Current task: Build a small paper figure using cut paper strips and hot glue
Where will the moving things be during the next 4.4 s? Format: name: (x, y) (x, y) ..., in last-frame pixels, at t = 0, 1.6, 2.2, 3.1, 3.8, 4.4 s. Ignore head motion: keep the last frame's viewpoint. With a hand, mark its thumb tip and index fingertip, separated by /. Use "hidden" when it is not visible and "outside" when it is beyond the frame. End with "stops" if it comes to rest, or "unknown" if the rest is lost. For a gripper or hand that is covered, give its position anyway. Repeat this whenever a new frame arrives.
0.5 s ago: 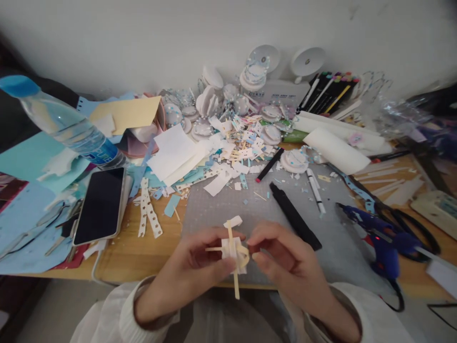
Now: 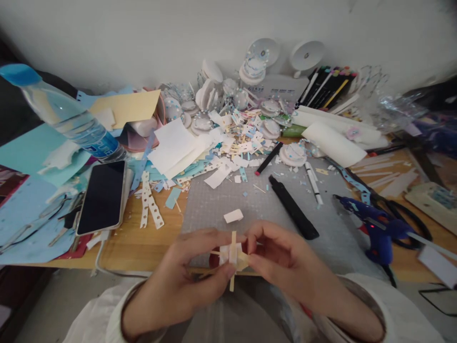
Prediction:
small paper figure with yellow strip limbs: (233, 257) (232, 244) (218, 226) (217, 217) (219, 224) (220, 226)
blue hot glue gun: (375, 223) (375, 223) (375, 223) hidden (301, 240) (300, 241)
left hand: (235, 264)/(248, 242) (233, 260)/(244, 237) (225, 231)/(225, 228) (221, 218)/(219, 223) (225, 228)/(225, 224) (225, 229)/(225, 224)
right hand: (242, 254)/(251, 256) (246, 244)/(250, 244) unknown

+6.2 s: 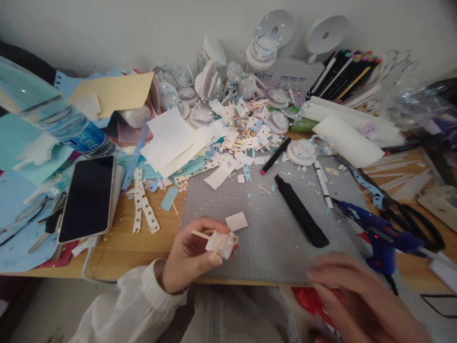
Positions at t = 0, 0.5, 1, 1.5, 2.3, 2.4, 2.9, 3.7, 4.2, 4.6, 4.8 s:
small paper figure with yellow strip limbs: (221, 245) (220, 242) (222, 243) (221, 245) (225, 239) (226, 236) (226, 260) (236, 280) (233, 271) (231, 264) (231, 267)
left hand: (223, 261)/(229, 232) (222, 253)/(231, 229) (226, 255)/(232, 228) (225, 256)/(229, 230) (232, 262)/(224, 224) (232, 260)/(224, 221) (233, 264)/(227, 253) (237, 294)/(243, 281) (242, 286)/(241, 270) (233, 273)/(238, 264) (232, 276)/(239, 268)
right hand: (303, 276)/(296, 272) (238, 244)/(235, 240) (241, 245)/(237, 247) (239, 246)/(231, 248) (264, 227)/(259, 219) (271, 216)/(268, 212) (252, 257)/(247, 254) (254, 283)/(256, 281) (250, 268)/(250, 269) (249, 266)/(246, 267) (251, 268)/(250, 268)

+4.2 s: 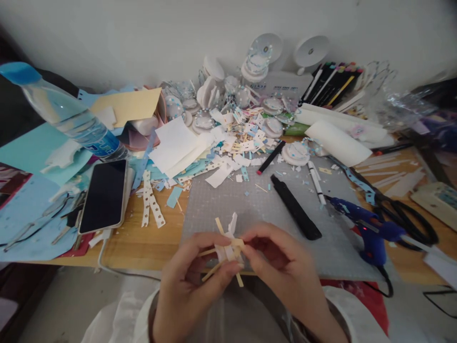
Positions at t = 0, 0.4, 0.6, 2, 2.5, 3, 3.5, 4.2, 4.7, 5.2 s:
small paper figure with yellow strip limbs: (228, 252) (227, 246) (227, 249) (225, 245) (205, 227) (221, 220) stops
small pale pink paper rectangle: (233, 224) (233, 224) (233, 224) (233, 224) (227, 223) (251, 216) (232, 261) (206, 247) (204, 225) (209, 234)
blue hot glue gun: (368, 224) (368, 224) (368, 224) (368, 224) (368, 224) (368, 224) (368, 224) (368, 224) (364, 222) (362, 251)
left hand: (236, 262)/(233, 244) (229, 253)/(232, 242) (228, 256)/(232, 244) (228, 251)/(215, 239) (212, 229)/(202, 217) (223, 220)/(218, 211) (229, 245)/(233, 253) (200, 253)/(208, 231) (198, 224)/(203, 211) (199, 236)/(208, 215)
right hand: (243, 248)/(242, 246) (242, 248)/(239, 246) (244, 249)/(242, 246) (244, 242)/(242, 239) (233, 234)/(224, 217) (263, 215)/(258, 217) (249, 250)/(248, 251) unknown

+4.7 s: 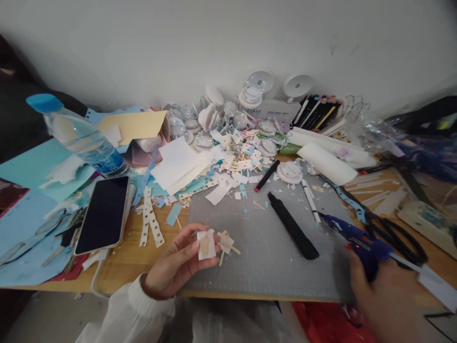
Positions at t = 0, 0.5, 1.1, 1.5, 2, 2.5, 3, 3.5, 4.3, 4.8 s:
small pale pink paper rectangle: (206, 245) (211, 255) (216, 261) (217, 262) (215, 262) (214, 259) (215, 263) (213, 258) (212, 253) (212, 250)
blue hot glue gun: (361, 242) (356, 272) (270, 265) (271, 267) (267, 269) (268, 272) (270, 266) (268, 278) (355, 261) (364, 255)
left hand: (202, 245)/(207, 230) (203, 257)/(212, 236) (211, 266)/(218, 246) (209, 265)/(220, 245) (208, 265)/(219, 247) (208, 261)/(220, 244) (208, 265)/(220, 246) (207, 259)/(218, 243) (207, 252)/(217, 239) (208, 247)/(215, 235)
right hand: (352, 254)/(362, 260) (315, 270)/(331, 279) (273, 273)/(276, 267) (273, 273)/(276, 270) (274, 276)/(277, 279) (273, 278)/(280, 282) (271, 273)/(278, 275) (271, 286)/(277, 280) (334, 270)/(336, 269) unknown

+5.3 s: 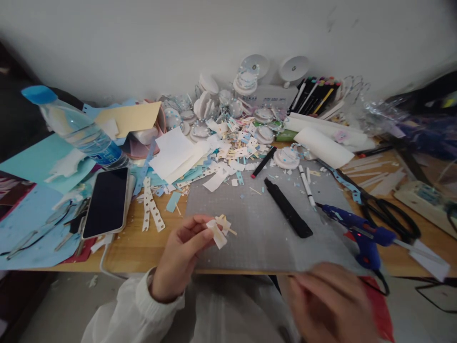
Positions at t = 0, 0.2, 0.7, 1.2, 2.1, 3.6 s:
small paper figure with yellow strip limbs: (224, 224) (224, 224) (224, 224) (224, 224) (222, 223) (235, 262)
small pale pink paper rectangle: (217, 234) (221, 241) (232, 229) (222, 225) (222, 223) (235, 258)
left hand: (215, 227)/(214, 223) (221, 237)/(215, 230) (207, 238)/(206, 233) (204, 250)/(217, 234) (217, 242)/(222, 226) (232, 269)/(233, 254)

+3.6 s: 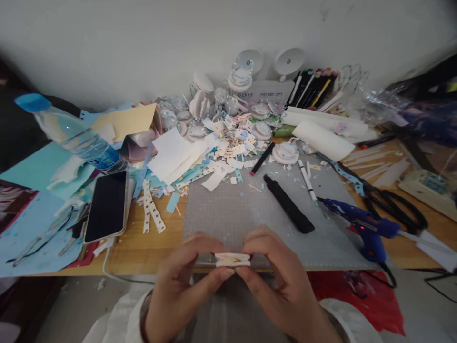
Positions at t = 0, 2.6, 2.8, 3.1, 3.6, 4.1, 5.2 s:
small paper figure with yellow strip limbs: (233, 261) (219, 222) stops
small pale pink paper rectangle: (233, 256) (219, 221) stops
white marker pen with black bands: (307, 181) (307, 181) (307, 181) (304, 177) (307, 183) (264, 231) (278, 249)
left hand: (230, 268)/(231, 253) (216, 228)/(215, 218) (212, 224)/(213, 215) (187, 227)/(192, 218) (194, 234)/(200, 222) (212, 244)/(215, 235) (200, 244)/(206, 237)

